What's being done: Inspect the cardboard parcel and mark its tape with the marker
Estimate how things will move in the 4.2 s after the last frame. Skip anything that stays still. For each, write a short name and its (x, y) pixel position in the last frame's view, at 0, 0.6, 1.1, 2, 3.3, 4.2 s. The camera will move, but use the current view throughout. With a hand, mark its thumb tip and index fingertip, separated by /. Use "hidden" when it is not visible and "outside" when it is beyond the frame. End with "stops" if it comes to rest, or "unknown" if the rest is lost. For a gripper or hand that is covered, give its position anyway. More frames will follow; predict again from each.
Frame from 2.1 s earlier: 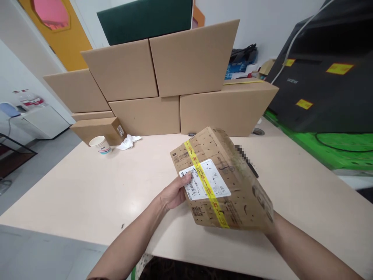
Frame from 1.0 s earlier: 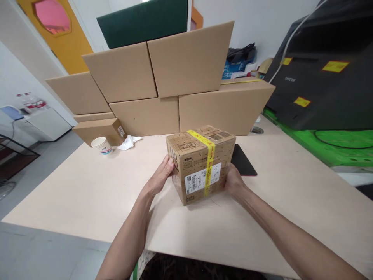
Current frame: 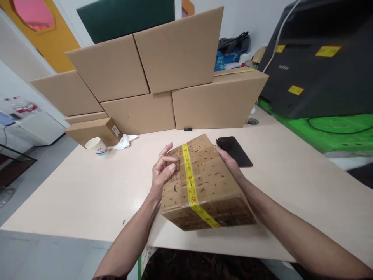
cardboard parcel with yellow tape: (203, 185) (207, 178) (182, 157) (191, 150) (204, 165) (205, 157)
left hand: (175, 165)/(176, 161) (181, 162)/(188, 162) (152, 147)/(154, 146) (175, 166)/(169, 142) (176, 161)/(173, 155) (174, 157)/(176, 157)

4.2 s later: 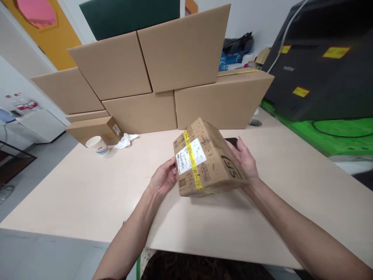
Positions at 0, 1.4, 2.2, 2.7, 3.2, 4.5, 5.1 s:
cardboard parcel with yellow tape: (207, 159) (213, 155) (206, 160) (207, 158) (202, 163) (190, 149) (189, 159)
left hand: (176, 157)/(178, 157) (184, 171)/(174, 150) (176, 158)/(182, 148) (189, 184)/(179, 145) unknown
right hand: (234, 138)/(215, 142) (260, 137)/(227, 144) (213, 152)/(212, 154) unknown

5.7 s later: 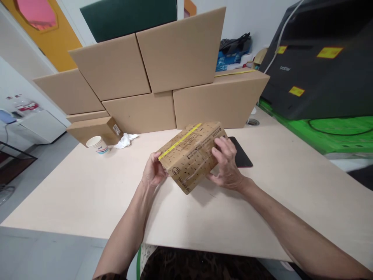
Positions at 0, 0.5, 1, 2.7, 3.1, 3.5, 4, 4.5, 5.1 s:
cardboard parcel with yellow tape: (192, 156) (190, 153) (188, 152) (185, 153) stops
black marker: hidden hidden hidden hidden hidden (261, 113) (220, 120) (202, 119) (215, 120)
left hand: (162, 153)/(168, 153) (157, 147)/(169, 147) (152, 143)/(158, 143) (176, 168)/(157, 137) stops
right hand: (203, 169)/(210, 152) (205, 163)/(225, 132) (201, 165)/(220, 134) unknown

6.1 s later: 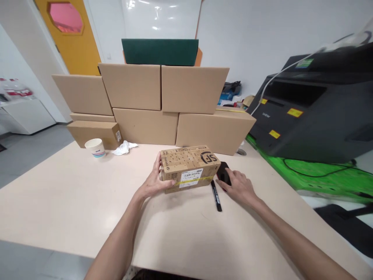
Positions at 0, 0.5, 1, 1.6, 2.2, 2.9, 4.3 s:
black smartphone with red edge: (224, 173) (229, 177) (253, 165) (231, 163) (209, 158) (201, 159) (236, 164)
left hand: (176, 182)/(160, 151) (177, 180)/(161, 151) (160, 171)/(146, 154) (204, 175)/(199, 161) (196, 175)/(190, 158) (195, 176)/(190, 159) (191, 177)/(185, 158)
right hand: (220, 179)/(224, 171) (218, 177)/(227, 170) (242, 161)/(245, 159) (206, 159)/(207, 150) (201, 162)/(202, 151) (200, 165)/(201, 153) (242, 182)/(240, 187)

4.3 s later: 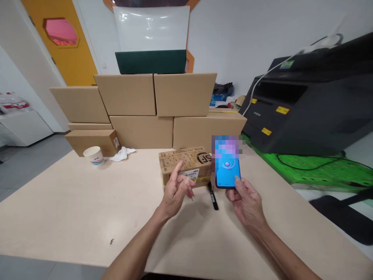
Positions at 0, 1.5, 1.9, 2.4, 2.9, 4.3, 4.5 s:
cardboard parcel with yellow tape: (185, 167) (185, 167) (185, 167) (185, 162) (185, 166) (185, 166) (190, 159)
black smartphone with red edge: (227, 163) (228, 175) stops
left hand: (187, 178)/(181, 160) (184, 176)/(179, 160) (165, 170)/(161, 159) (165, 166)/(161, 155) (166, 164)/(165, 164) (165, 164)/(164, 161) (167, 166)/(162, 152)
right hand: (235, 180)/(235, 184) (242, 192)/(245, 187) (237, 188)/(240, 183) (216, 157)/(204, 158) (212, 166)/(204, 164) (215, 169)/(207, 167) (216, 169)/(208, 165)

